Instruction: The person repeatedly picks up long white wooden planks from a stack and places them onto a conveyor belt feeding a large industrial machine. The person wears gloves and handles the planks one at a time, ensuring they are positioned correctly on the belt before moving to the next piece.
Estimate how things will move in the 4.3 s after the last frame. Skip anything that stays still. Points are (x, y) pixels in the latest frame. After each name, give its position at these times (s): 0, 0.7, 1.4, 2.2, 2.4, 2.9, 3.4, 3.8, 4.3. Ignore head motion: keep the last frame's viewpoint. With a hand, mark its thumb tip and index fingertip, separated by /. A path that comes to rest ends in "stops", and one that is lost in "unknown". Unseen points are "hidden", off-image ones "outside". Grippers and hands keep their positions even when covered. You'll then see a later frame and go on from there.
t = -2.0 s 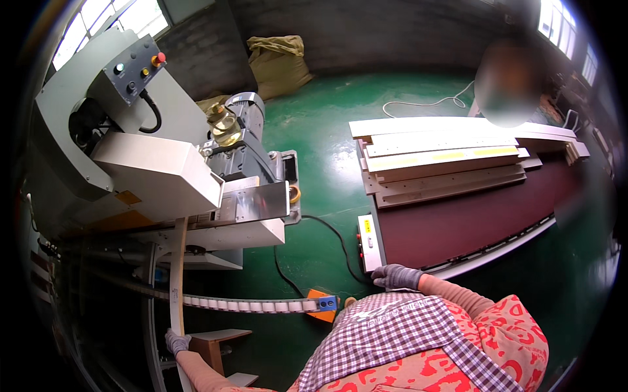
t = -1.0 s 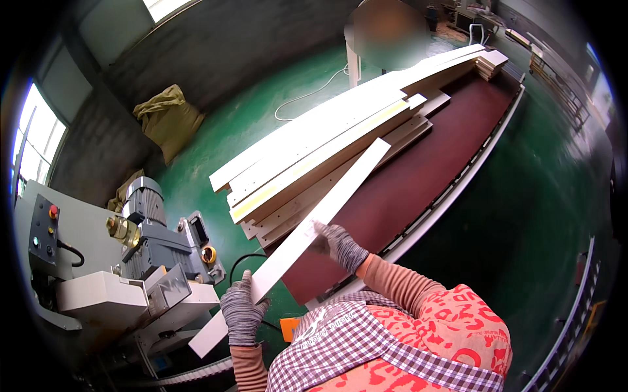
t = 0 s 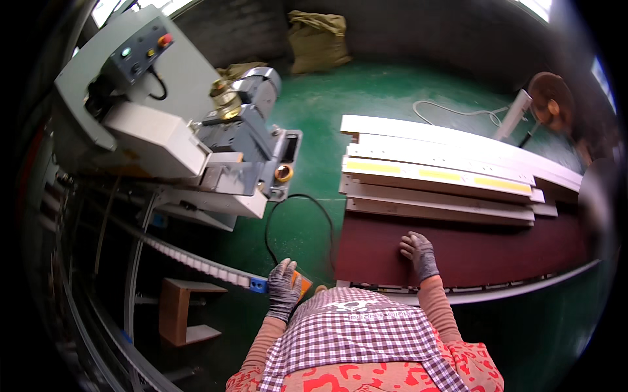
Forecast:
long white plank with drilled holes: (106, 218) (106, 218) (106, 218) (147, 248) (158, 257) (305, 230) (445, 215) (473, 203) (442, 204)
left hand: (300, 277)/(294, 263) (212, 273)/(198, 266) (167, 257)/(150, 247) (164, 271)/(152, 261) (181, 288)/(168, 280) (234, 307)/(221, 284) (329, 227)/(332, 198) (358, 206)/(357, 182) (286, 272)/(278, 256)
right hand: (415, 235)/(411, 232) (339, 250)/(336, 248) (335, 262)/(335, 261) (343, 265)/(343, 265) (326, 263)/(326, 263) (292, 273)/(283, 267) (448, 207)/(440, 210) (460, 209)/(460, 215) (484, 204)/(484, 210)

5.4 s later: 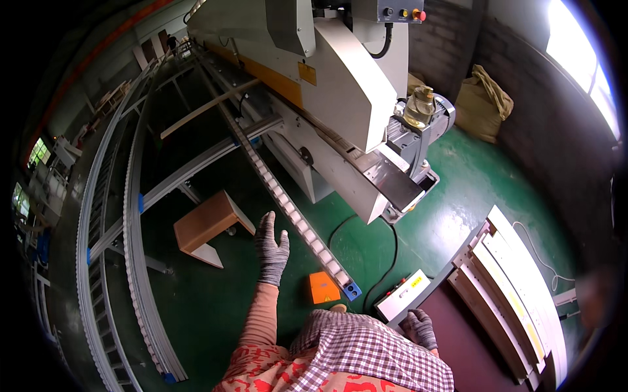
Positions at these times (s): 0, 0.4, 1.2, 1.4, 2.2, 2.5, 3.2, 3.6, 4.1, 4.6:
long white wooden plank: (208, 105) (208, 105) (208, 105) (234, 137) (279, 194) (318, 256) (496, 329) (508, 327) (495, 315) (500, 312)
left hand: (283, 232)/(273, 212) (267, 209)/(254, 185) (243, 179)/(229, 156) (238, 171)/(225, 148) (256, 225)/(248, 211) (270, 301)/(257, 278) (420, 293)/(443, 268) (457, 276)/(473, 255) (402, 297)/(409, 281) (374, 298)/(379, 289)
right hand: (410, 314)/(406, 312) (392, 321)/(394, 318) (393, 319)/(396, 316) (394, 323)/(397, 320) (401, 317)/(403, 313) (396, 318)/(396, 307) (496, 337)/(491, 333) (509, 332)/(502, 331) (496, 328)/(498, 333) (465, 325)/(470, 320)

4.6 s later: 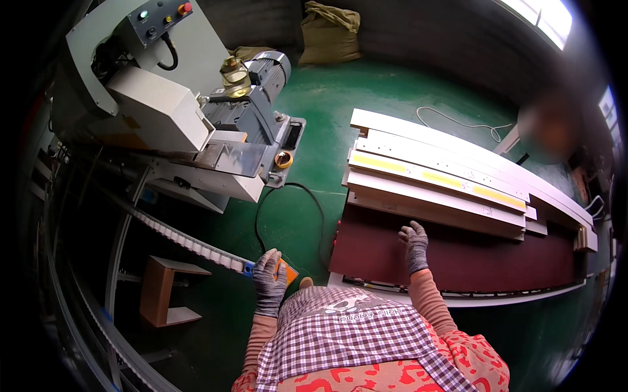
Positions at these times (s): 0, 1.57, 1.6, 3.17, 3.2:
left hand: (281, 265)/(279, 254) (201, 249)/(184, 241) (200, 249)/(183, 241) (164, 189)/(151, 188) (165, 193)/(152, 192)
right hand: (407, 228)/(411, 220) (374, 238)/(374, 236) (374, 238)/(374, 236) (363, 243)/(366, 239) (363, 243)/(366, 239)

